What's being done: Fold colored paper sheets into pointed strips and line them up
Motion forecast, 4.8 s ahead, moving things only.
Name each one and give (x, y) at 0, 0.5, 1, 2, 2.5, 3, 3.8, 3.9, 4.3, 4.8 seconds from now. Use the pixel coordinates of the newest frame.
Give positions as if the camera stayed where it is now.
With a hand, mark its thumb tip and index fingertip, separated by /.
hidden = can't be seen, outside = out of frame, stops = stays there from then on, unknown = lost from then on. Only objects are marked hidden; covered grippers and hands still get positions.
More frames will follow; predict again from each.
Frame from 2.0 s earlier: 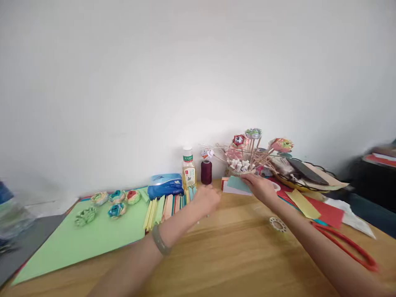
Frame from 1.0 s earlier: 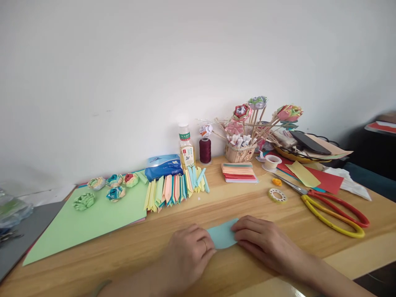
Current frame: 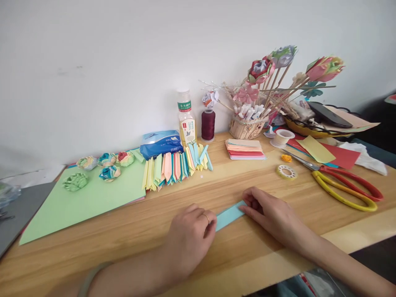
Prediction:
light blue paper sheet: (230, 215) (228, 215) (228, 215) (228, 215) (229, 217) (226, 219) (235, 187) (235, 187) (226, 190) (220, 193)
left hand: (210, 220)/(215, 226) (205, 218)/(211, 225) (208, 218)/(211, 230) (217, 231)/(223, 221) (223, 236)/(231, 223) (204, 233)/(221, 232) (220, 190)/(236, 186) (223, 189)/(243, 187) (225, 196)/(233, 194) (219, 200)/(215, 201)
right hand: (242, 205)/(248, 205) (243, 204)/(248, 207) (243, 204)/(248, 208) (229, 257)/(219, 219) (253, 251)/(237, 215) (256, 240)/(238, 214) (257, 192)/(248, 181) (262, 194)/(249, 188) (249, 205)/(234, 198) (235, 205)/(222, 200)

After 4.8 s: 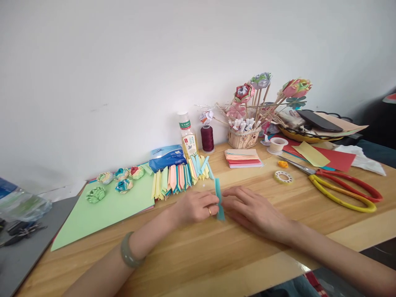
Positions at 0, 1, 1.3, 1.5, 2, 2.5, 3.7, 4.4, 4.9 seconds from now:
light blue paper sheet: (219, 199) (219, 201) (218, 201) (218, 201) (219, 200) (223, 211) (223, 222) stops
left hand: (219, 205)/(216, 208) (206, 225)/(209, 224) (205, 224)/(209, 222) (204, 224)/(210, 222) (211, 223)/(212, 222) (207, 215)/(208, 212) (205, 211)/(209, 206) stops
right hand: (233, 210)/(221, 206) (221, 215)/(220, 220) (224, 212)/(224, 219) (224, 212)/(223, 217) (223, 212)/(221, 214) (227, 230)/(214, 222) (214, 203)/(211, 205) (215, 206)/(210, 209) (222, 208)/(216, 209)

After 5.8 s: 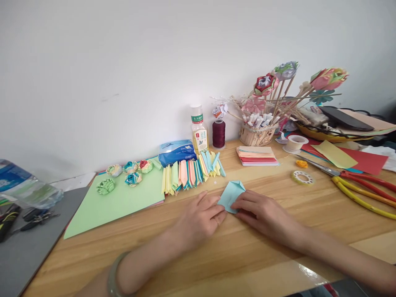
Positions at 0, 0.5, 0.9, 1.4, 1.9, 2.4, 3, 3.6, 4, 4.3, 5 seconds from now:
light blue paper sheet: (231, 197) (228, 193) (227, 192) (227, 192) (227, 192) (235, 206) (238, 216) (237, 218) (237, 218) (236, 218) (229, 207)
left hand: (223, 217)/(229, 214) (224, 217)/(227, 213) (224, 216)/(229, 212) (226, 215)/(227, 214) (227, 216)/(227, 212) (221, 208)/(223, 203) (217, 210)/(225, 205) (219, 208)/(226, 205) (213, 207)/(225, 204) (213, 206)/(224, 205) (213, 209)/(215, 214)
right hand: (237, 210)/(230, 211) (234, 202)/(235, 207) (233, 202)/(235, 206) (233, 200)/(235, 206) (236, 199)/(232, 199) (234, 230)/(230, 222) (231, 196)/(230, 200) (234, 203)/(231, 207) (234, 204)/(230, 207) (238, 204)/(236, 206) (253, 210)/(240, 204)

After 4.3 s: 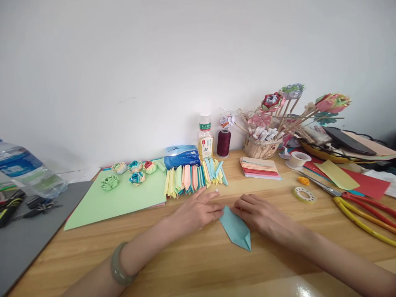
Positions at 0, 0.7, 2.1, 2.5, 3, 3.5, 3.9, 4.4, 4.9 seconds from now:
light blue paper sheet: (236, 228) (229, 215) (227, 213) (227, 213) (228, 212) (228, 214) (231, 216) (243, 227) (238, 219)
left hand: (214, 213)/(224, 213) (213, 216)/(214, 221) (218, 216)/(217, 221) (216, 217)/(214, 221) (220, 219)/(226, 224) (214, 225)/(218, 227) (214, 216)/(216, 216) (233, 211)/(238, 209) (227, 220)/(233, 224)
right hand: (238, 214)/(235, 216) (253, 221)/(240, 213) (243, 214)/(243, 221) (243, 214)/(245, 219) (248, 228)/(235, 224) (256, 225)/(240, 224) (256, 243)/(240, 243) (252, 211)/(242, 210) (251, 221)/(241, 217)

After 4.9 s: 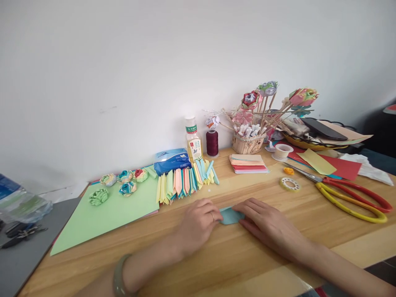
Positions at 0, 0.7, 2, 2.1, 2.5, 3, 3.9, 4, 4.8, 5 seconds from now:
left hand: (220, 219)/(225, 222) (219, 222)/(220, 223) (215, 216)/(224, 208) (218, 215)/(225, 215) (221, 225)/(229, 216) (208, 229)/(224, 220) (215, 232)/(224, 224) (215, 233)/(224, 225) (216, 238)/(225, 227) (217, 236)/(226, 228)
right hand: (242, 217)/(233, 214) (244, 218)/(233, 212) (239, 208)/(241, 215) (239, 208)/(241, 213) (234, 235)/(226, 214) (240, 249)/(223, 216) (244, 249)/(225, 215) (245, 240)/(227, 211) (248, 234)/(232, 204) (251, 229)/(234, 201)

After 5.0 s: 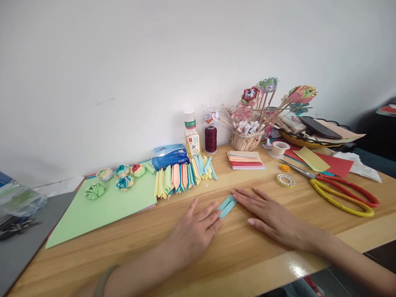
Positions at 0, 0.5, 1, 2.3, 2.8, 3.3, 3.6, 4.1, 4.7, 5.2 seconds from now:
light blue paper sheet: (226, 207) (226, 213) (226, 214) (225, 216) (223, 216) (221, 214) (219, 215) (222, 213) (217, 210) (221, 211)
left hand: (214, 229)/(223, 222) (223, 221)/(226, 217) (221, 222)/(227, 218) (221, 225)/(220, 228) (217, 221)/(217, 228) (212, 214)/(209, 223) (207, 214)/(205, 219) (207, 216)/(203, 220) (213, 215)/(214, 216) (216, 214)/(221, 218)
right hand: (247, 222)/(232, 195) (238, 208)/(229, 204) (238, 206)/(235, 206) (237, 217)/(228, 218) (230, 208)/(231, 214) (229, 207)/(228, 211) (225, 209)/(228, 209) (233, 203)/(235, 204) (228, 208)/(228, 208) (220, 212)/(219, 218)

